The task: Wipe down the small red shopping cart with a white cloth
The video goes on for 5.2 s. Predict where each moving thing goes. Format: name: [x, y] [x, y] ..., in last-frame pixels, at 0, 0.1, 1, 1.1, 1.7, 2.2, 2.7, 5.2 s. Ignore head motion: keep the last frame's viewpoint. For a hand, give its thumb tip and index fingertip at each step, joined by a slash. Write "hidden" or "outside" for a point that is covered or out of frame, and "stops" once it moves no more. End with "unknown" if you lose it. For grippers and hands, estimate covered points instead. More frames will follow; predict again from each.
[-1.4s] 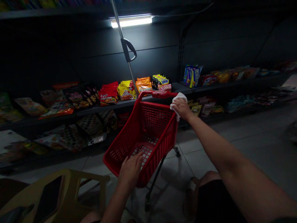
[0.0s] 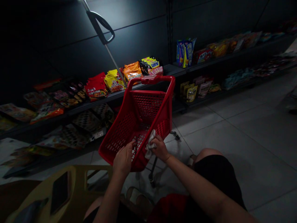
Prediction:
small red shopping cart: [141, 123] [141, 122] [141, 122] [141, 121] [140, 124] [140, 124] [136, 128] [135, 134]
white cloth: [150, 144] [159, 133] [164, 133] [157, 141] [143, 148] [147, 134] [156, 121] [157, 112]
left hand: [130, 146]/[135, 142] [130, 146]/[136, 143] [133, 145]/[137, 143] [133, 145]/[137, 143] [113, 150]/[119, 137] [115, 150]/[120, 139] [124, 149]/[131, 145] [127, 142]/[130, 148]
right hand: [151, 146]/[151, 144] [161, 132]/[160, 129] [164, 134]/[165, 130] [157, 147]/[157, 142] [142, 168]/[133, 165] [143, 145]/[139, 143] [154, 125]/[151, 122] [153, 111]/[150, 109]

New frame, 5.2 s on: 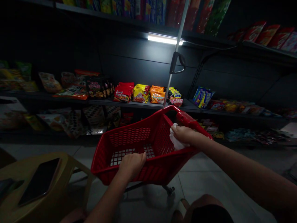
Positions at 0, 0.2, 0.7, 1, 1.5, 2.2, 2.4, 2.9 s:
white cloth: [177, 138] [175, 135] [170, 128] [180, 142] [177, 156] [198, 153] [191, 158] [205, 149]
left hand: [145, 154]/[141, 161] [147, 159]/[146, 162] [148, 156]/[144, 164] [147, 157]/[143, 165] [145, 161]/[142, 164] [138, 161]/[140, 158] [133, 161]/[136, 158] [131, 161]/[132, 161]

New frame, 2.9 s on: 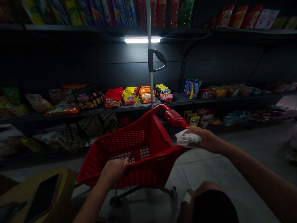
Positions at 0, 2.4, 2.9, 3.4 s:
small red shopping cart: [137, 151] [154, 137] stops
white cloth: [187, 138] [148, 153] [158, 149] [164, 147]
left hand: [125, 163]/[126, 163] [141, 149]/[141, 160] unknown
right hand: [187, 143]/[182, 136] [146, 163]/[142, 156] [152, 157]/[151, 153] [163, 155]/[159, 151]

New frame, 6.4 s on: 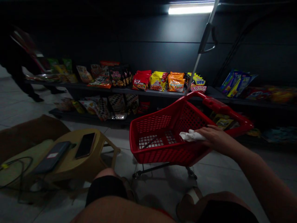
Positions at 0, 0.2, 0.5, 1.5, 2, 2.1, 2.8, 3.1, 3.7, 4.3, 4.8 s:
small red shopping cart: [177, 131] [177, 131] [172, 127] [170, 121] [170, 119] [175, 116] [173, 120] [172, 126] [170, 128] [164, 130] [164, 130]
white cloth: [192, 136] [189, 136] [185, 138] [181, 153] [172, 158] [167, 129] [181, 133] [188, 111] [169, 146] [186, 171] [157, 160]
right hand: [198, 140]/[192, 135] [199, 140]/[194, 135] [192, 141]/[188, 135] [191, 150]/[188, 141] [203, 143]/[194, 144] [202, 143]/[194, 145] [201, 147]/[194, 150] [195, 157]/[188, 157] [218, 126]/[205, 121] [198, 113]/[187, 119] [194, 120]/[187, 126]

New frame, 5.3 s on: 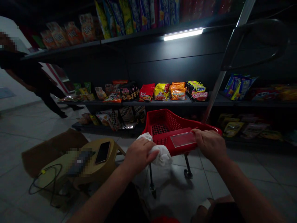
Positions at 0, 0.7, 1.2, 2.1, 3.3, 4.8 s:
small red shopping cart: [173, 133] [169, 134] [168, 142] [181, 152] [176, 137] [175, 140]
white cloth: [156, 150] [154, 148] [152, 154] [164, 147] [193, 170] [193, 147]
left hand: [159, 151]/[156, 148] [161, 153]/[156, 140] [151, 155]/[149, 141] [160, 144]/[162, 137] [217, 174]/[215, 152] [212, 165]/[220, 157]
right hand: [197, 134]/[193, 132] [201, 138]/[203, 144] [201, 145]/[203, 151] [212, 158]/[201, 152] [237, 157]/[223, 139] [208, 135]/[206, 132]

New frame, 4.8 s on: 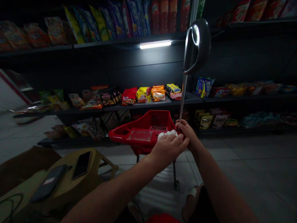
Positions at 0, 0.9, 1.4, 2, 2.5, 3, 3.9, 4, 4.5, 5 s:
small red shopping cart: [152, 133] [153, 135] [158, 134] [161, 131] [160, 132] [154, 131] [146, 131] [149, 131] [158, 132] [162, 132]
white cloth: [167, 135] [122, 139] [129, 147] [135, 144] [145, 138] [157, 132] [130, 130] [137, 134] [129, 131] [115, 127]
left hand: [181, 146]/[186, 139] [124, 142]/[129, 132] [131, 148]/[139, 141] [140, 146]/[146, 132] [149, 129]/[148, 128] [163, 124]/[157, 129] [137, 141]/[141, 134] [145, 146]/[147, 136] [134, 140]/[136, 130] [133, 134]/[124, 126]
right hand: [177, 124]/[177, 122] [178, 123]/[179, 123] [187, 122]/[187, 120] [188, 120]/[189, 120] [186, 121]/[187, 120] [179, 123]/[180, 123] [157, 131]/[159, 128] [154, 133]/[157, 128] [169, 133]/[167, 131] [158, 139]/[156, 137]

